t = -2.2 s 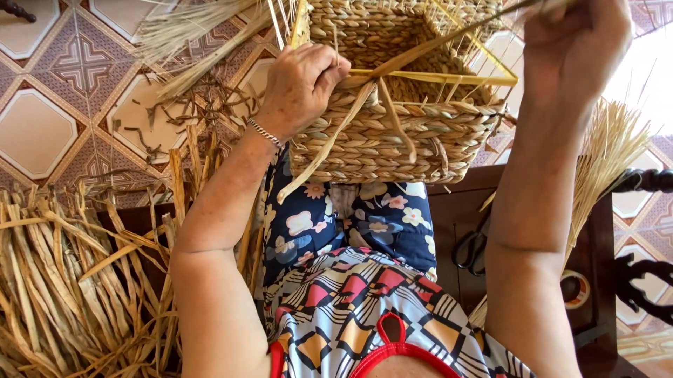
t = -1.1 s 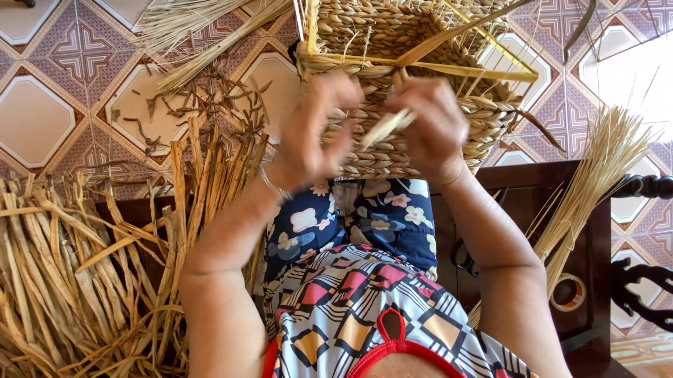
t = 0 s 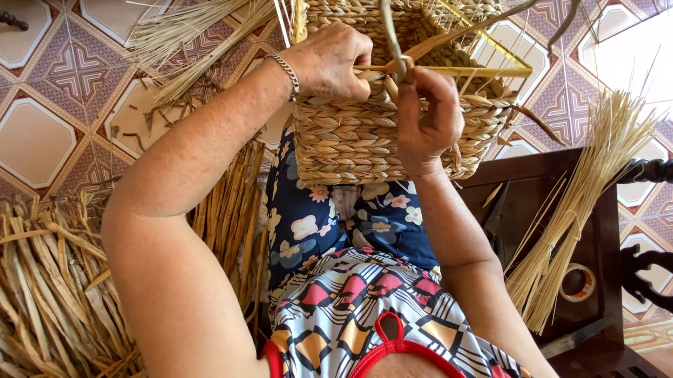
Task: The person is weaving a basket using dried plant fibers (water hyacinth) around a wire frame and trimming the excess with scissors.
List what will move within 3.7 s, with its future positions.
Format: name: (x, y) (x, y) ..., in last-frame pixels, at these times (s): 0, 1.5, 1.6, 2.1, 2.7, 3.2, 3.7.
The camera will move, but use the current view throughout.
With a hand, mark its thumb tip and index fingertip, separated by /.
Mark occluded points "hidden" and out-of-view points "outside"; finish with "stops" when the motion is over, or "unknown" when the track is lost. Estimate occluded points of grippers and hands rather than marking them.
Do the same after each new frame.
dried water hyacinth strand: (395, 50) (365, 110) (367, 108) (365, 103) hidden hidden hidden
left hand: (353, 85)/(352, 76) (345, 78)/(360, 81) (339, 78)/(362, 76) (352, 77)/(372, 77) (360, 81)/(362, 82) (322, 60)/(311, 56) (319, 63)/(344, 59)
right hand: (407, 85)/(417, 74) (380, 112)/(371, 90) (377, 110)/(372, 92) (369, 116)/(362, 107) (358, 126)/(361, 112) (380, 106)/(415, 72) (379, 87)/(401, 72)

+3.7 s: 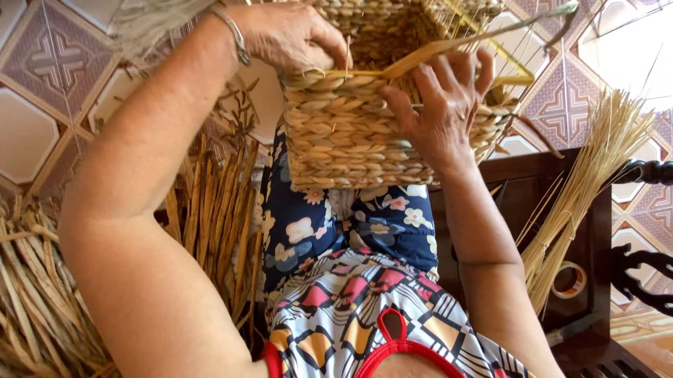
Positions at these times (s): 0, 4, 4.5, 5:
woven water hyacinth basket: (391, 92) (327, 118) (321, 121) (316, 123)
black scissors: (490, 219) (490, 219) (524, 221) (512, 233)
left hand: (319, 58)/(345, 55) (217, 35)/(212, 31) unknown

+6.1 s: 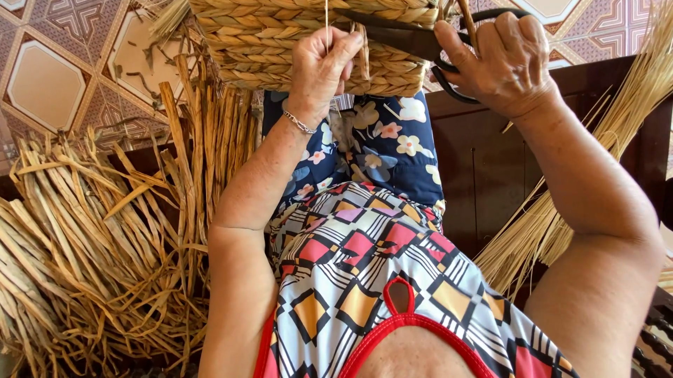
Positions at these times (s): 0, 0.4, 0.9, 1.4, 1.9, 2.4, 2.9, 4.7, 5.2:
woven water hyacinth basket: (313, 40) (323, 43) (331, 24) (331, 24) (331, 24) outside outside hidden hidden
black scissors: (433, 47) (443, 51) (495, 92) (444, 81) (493, 88) (500, 75) (511, 68) (510, 76) (528, 61)
left hand: (357, 36)/(356, 53) (355, 58)/(353, 73) (387, 76)/(375, 73) (378, 75)/(370, 84) outside unknown
right hand: (439, 60)/(445, 21) (458, 62)/(461, 32) (489, 109)/(505, 69) (440, 105)/(455, 61) (443, 121)/(489, 83) (446, 105)/(480, 70) (461, 105)/(479, 66) (468, 94)/(479, 73) (492, 71)/(486, 58)

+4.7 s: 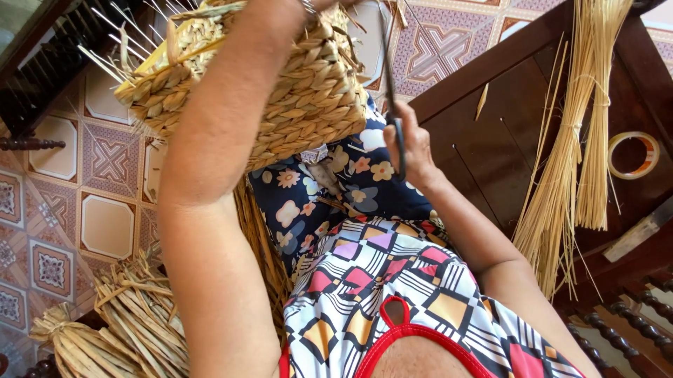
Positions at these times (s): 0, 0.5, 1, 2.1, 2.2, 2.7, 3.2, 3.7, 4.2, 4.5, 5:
woven water hyacinth basket: hidden hidden (247, 73) (254, 60) (257, 68) (228, 63) (232, 77) (231, 85) (223, 76) (218, 77) (225, 74)
black scissors: (393, 105) (396, 90) (425, 66) outside (407, 13) (408, 19) (380, 38) (375, 46) (410, 72) (384, 63) (413, 70)
right hand: (385, 124)/(391, 101) (390, 101)/(389, 88) (408, 82)/(423, 62) outside (414, 8)/(409, 4) (392, 53)/(419, 3) (379, 62)/(393, 21) (376, 71)/(387, 29) (412, 95)/(424, 56) (381, 90)/(393, 50) (402, 97)/(423, 57)

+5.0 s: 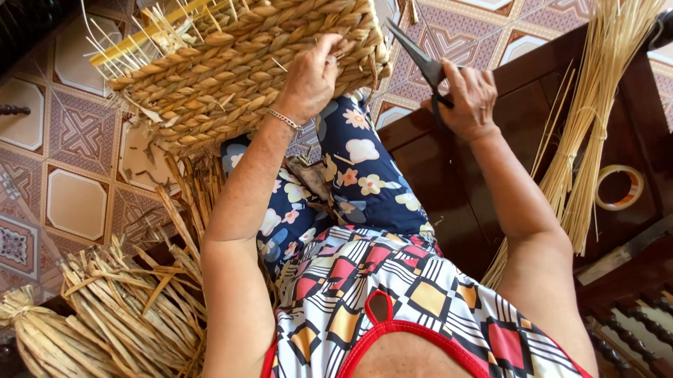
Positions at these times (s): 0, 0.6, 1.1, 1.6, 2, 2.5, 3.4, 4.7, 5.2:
woven water hyacinth basket: (247, 65) (247, 66) (251, 68) (249, 75) (249, 82) (254, 74) (264, 70) (277, 65) (278, 64)
black scissors: (432, 73) (414, 88) (427, 90) (404, 88) (408, 85) (398, 90) (345, 81) (314, 70) (295, 76)
left hand: (336, 56)/(340, 44) (364, 61)/(359, 65) (317, 62)/(322, 60) (315, 66)/(315, 65) (333, 82)/(328, 76) (362, 70)/(356, 73) (263, 102)/(255, 98) (229, 95)/(223, 97) (235, 85)/(229, 91)
right hand: (419, 100)/(444, 61) (408, 110)/(425, 74) (416, 115)/(438, 80) (403, 108)/(411, 74) (414, 102)/(417, 73) (402, 107)/(404, 74) (361, 99)/(350, 64) (331, 83)/(311, 52) (312, 87)/(294, 59)

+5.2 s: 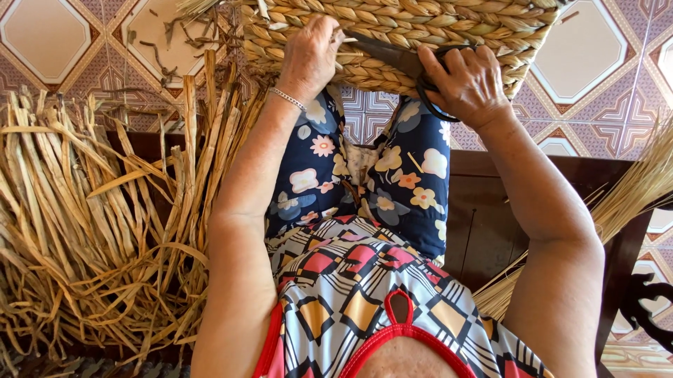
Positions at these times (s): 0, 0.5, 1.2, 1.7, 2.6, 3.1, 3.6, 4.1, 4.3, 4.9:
woven water hyacinth basket: (400, 42) (400, 39) (399, 39) (401, 38) (417, 32) (402, 11) (405, 1) outside outside (397, 1)
black scissors: (412, 65) (421, 66) (419, 68) (414, 66) (382, 53) (364, 23) (336, 1) outside (343, 8) (336, 15)
left hand: (342, 33)/(333, 35) (346, 38)/(342, 39) (351, 39)/(342, 41) (351, 39)/(344, 43) (307, 32)/(305, 31) (197, 20)/(195, 19) outside outside (253, 8)/(241, 10) outside/(239, 10)
right hand: (417, 84)/(427, 50) (423, 89)/(433, 47) (427, 92)/(432, 53) (421, 87)/(428, 48) (383, 77)/(390, 30) (386, 48)/outside (358, 19)/outside (366, 14)/outside (362, 31)/outside (354, 37)/outside

